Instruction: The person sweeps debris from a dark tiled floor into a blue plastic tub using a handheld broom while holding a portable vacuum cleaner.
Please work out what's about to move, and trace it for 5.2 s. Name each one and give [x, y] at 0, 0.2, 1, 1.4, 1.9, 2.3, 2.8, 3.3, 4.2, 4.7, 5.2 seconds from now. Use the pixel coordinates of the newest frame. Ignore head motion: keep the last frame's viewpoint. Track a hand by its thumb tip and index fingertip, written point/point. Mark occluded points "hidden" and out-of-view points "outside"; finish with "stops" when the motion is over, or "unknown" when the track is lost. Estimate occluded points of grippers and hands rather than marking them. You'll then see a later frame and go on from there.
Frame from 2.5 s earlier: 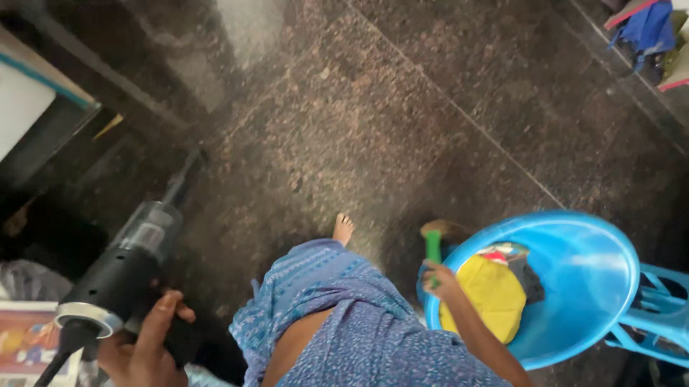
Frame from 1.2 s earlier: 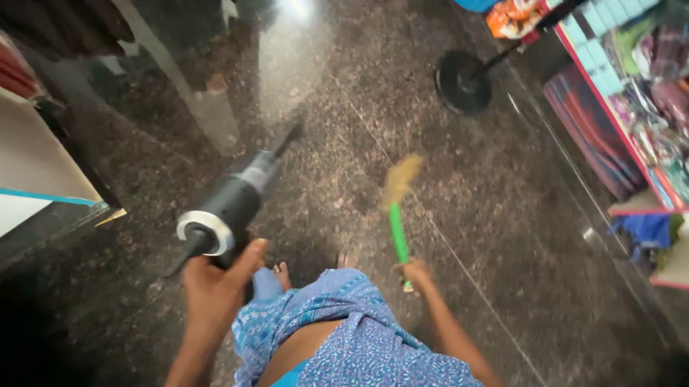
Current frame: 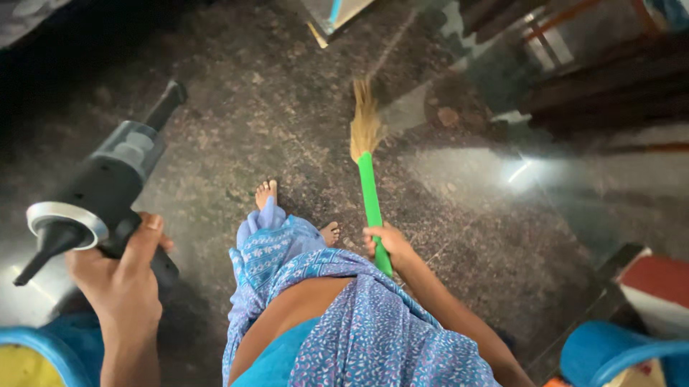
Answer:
grass broom with green handle: [366, 167] [303, 162] [324, 137] [190, 155] [306, 91] [298, 185] [411, 137] [364, 222] [449, 257] [482, 137] [561, 217]
black handheld vacuum cleaner: [102, 188] [55, 196] outside outside outside [94, 103] [182, 176] [262, 193] [395, 154] [515, 62] [574, 12]
left hand: [154, 221]/[141, 213] [112, 222]/[88, 214] [15, 186]/[3, 182] outside [31, 188]/[12, 171] [134, 150]/[130, 156] [219, 221]/[208, 219] [279, 241]/[244, 196] [387, 193]/[380, 139] [498, 92]/[510, 38] [561, 31]/outside
right hand: [367, 228]/[369, 232] [345, 242]/[345, 232] [345, 214]/[352, 195] [259, 199]/[255, 172] [317, 150]/[321, 153] [359, 263]/[361, 245] [434, 198]/[438, 190] [420, 309]/[426, 284] [422, 319]/[416, 317] [453, 189]/[450, 194] [520, 258]/[517, 259]

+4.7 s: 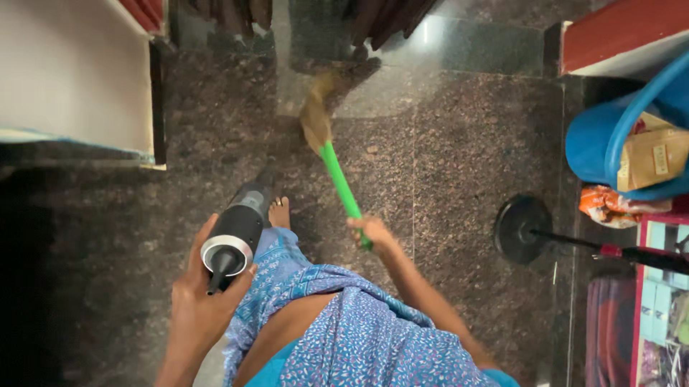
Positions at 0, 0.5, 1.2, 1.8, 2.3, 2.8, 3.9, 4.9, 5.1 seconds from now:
grass broom with green handle: [328, 156] [448, 148] [463, 29] [361, 4] [333, 45] [308, 28] [260, 74] [325, 38] outside
black handheld vacuum cleaner: [238, 226] [244, 102] [340, 21] outside outside outside outside outside outside
dark brown curtain: [231, 13] [231, 13] [231, 13] [231, 13] outside outside outside outside outside
dark brown curtain: [388, 19] [388, 19] [388, 19] outside outside stops
left hand: [251, 268]/[211, 217] [250, 137]/[222, 89] [356, 60]/[331, 35] outside outside outside outside outside outside
right hand: [349, 220]/[352, 224] [445, 222]/[446, 220] [461, 79]/[462, 77] [412, 83]/[413, 63] [397, 102]/[391, 97] [406, 91]/[401, 78] [359, 87]/[346, 77] [412, 64]/[399, 47] [400, 20]/[388, 8]

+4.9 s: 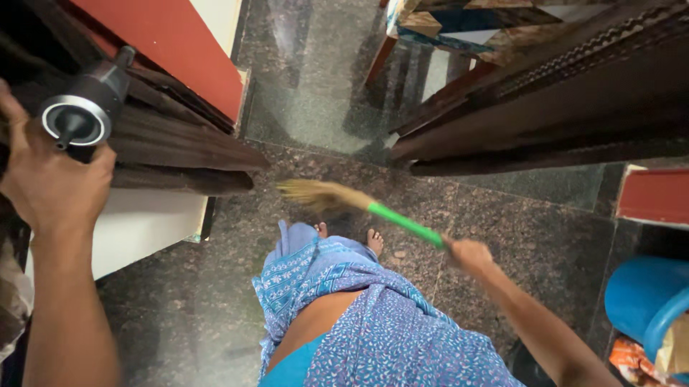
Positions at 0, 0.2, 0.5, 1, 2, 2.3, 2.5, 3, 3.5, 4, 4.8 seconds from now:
grass broom with green handle: [375, 207] [384, 158] [383, 132] [387, 142] [403, 68] [339, 36] outside outside outside outside outside
black handheld vacuum cleaner: [90, 102] [84, 103] [77, 99] [79, 121] [155, 77] [156, 65] [171, 60] outside [214, 6] outside outside
dark brown curtain: [129, 134] [135, 129] [127, 123] [145, 129] [143, 62] [135, 43] [128, 37] [138, 6] [164, 5] outside outside
left hand: [88, 157]/[60, 137] [85, 157]/[49, 134] [81, 150]/[34, 127] [104, 170]/[67, 169] [175, 113]/[142, 122] [175, 96]/[139, 106] [182, 80]/[147, 85] [212, 12]/[176, 12] [233, 22]/[214, 32] outside outside
right hand: [451, 259]/[441, 236] [448, 212]/[439, 195] [453, 226]/[456, 199] [401, 191]/[404, 196] [414, 135]/[419, 136] [345, 79]/[348, 85] [327, 11]/[329, 21] outside outside outside outside

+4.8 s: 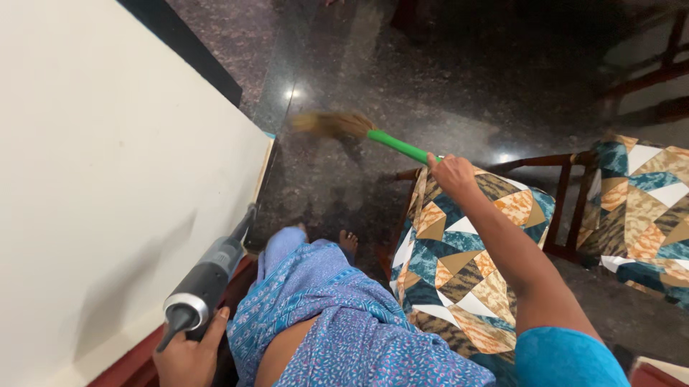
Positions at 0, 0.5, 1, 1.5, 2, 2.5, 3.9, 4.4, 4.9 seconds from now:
grass broom with green handle: [376, 135] [369, 190] [350, 76] [434, 80] [394, 55] [376, 26] [319, 72] outside [404, 28]
black handheld vacuum cleaner: [202, 286] [222, 171] [224, 111] [266, 12] [272, 4] [258, 15] [270, 71] [288, 57] [294, 28]
left hand: [224, 312]/[205, 309] [222, 199]/[203, 192] [227, 133]/[205, 108] [280, 30]/[258, 29] [296, 17]/[274, 30] [285, 24]/[274, 45] [299, 72]/[288, 96] [314, 59]/[300, 84] [319, 34]/[304, 56]
right hand: [443, 169]/[432, 152] [382, 250]/[384, 258] [357, 144]/[361, 147] [414, 105]/[418, 109] [408, 84]/[409, 90] [404, 72]/[405, 73] [377, 82]/[369, 79] [427, 24]/[416, 6] [476, 49]/[457, 36]

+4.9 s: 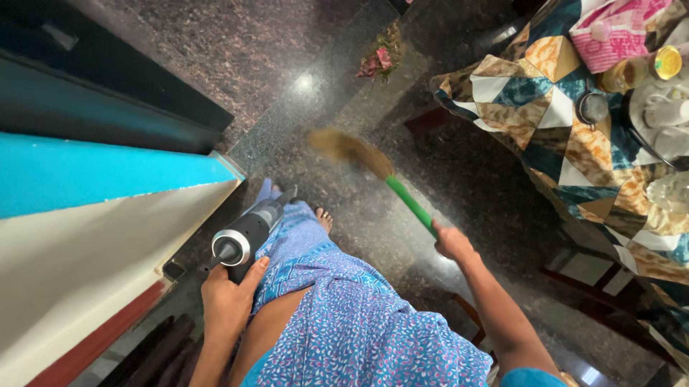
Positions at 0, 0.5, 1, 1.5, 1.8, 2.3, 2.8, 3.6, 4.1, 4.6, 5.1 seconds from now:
grass broom with green handle: [392, 183] [303, 136] [334, 58] [225, 31] outside outside outside outside outside outside outside
black handheld vacuum cleaner: [247, 233] [243, 158] [194, 87] [176, 25] [177, 2] outside outside outside outside outside outside
left hand: [264, 260]/[246, 260] [257, 183]/[241, 179] [210, 108]/[191, 108] [200, 42]/[175, 46] [206, 12]/[197, 30] outside/[206, 21] outside/[218, 25] outside outside outside outside
right hand: [440, 243]/[432, 219] [356, 211]/[354, 176] [360, 137]/[363, 124] [295, 74]/[287, 64] [329, 25]/[329, 28] [270, 6]/[263, 9] outside outside outside outside outside

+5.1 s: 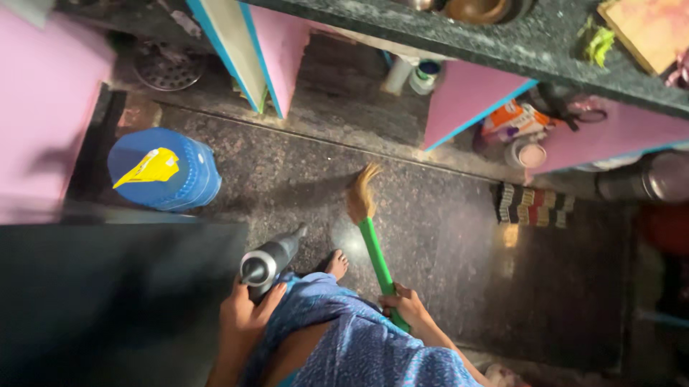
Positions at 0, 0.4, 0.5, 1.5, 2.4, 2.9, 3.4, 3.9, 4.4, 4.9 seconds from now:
grass broom with green handle: [367, 227] [311, 192] [299, 187] [233, 53] [228, 65] [214, 67] [234, 90] [224, 51] [210, 93] [236, 59]
black handheld vacuum cleaner: [270, 258] [248, 231] [235, 229] [203, 209] [191, 202] [185, 187] [198, 203] [193, 190] [183, 193] [205, 206]
green and white wrapper: hidden hidden hidden hidden hidden [161, 128] [176, 152] stops
small blue scrap: hidden hidden hidden hidden hidden hidden hidden [207, 83] [170, 101] [205, 145]
left hand: [280, 286]/[260, 271] [263, 255]/[239, 238] [252, 251]/[226, 235] [219, 225]/[191, 217] [206, 217]/[178, 211] [197, 203]/[177, 200] [211, 216]/[186, 213] [205, 206]/[180, 200] [196, 206]/[173, 200] [217, 224]/[189, 215]
right hand: [381, 299]/[382, 292] [377, 260]/[369, 243] [374, 255]/[369, 236] [235, 90]/[237, 82] [237, 91]/[238, 93] [253, 117]/[254, 108] [261, 118]/[262, 119] [233, 92]/[234, 92] [259, 116]/[264, 121] [235, 75]/[237, 77]

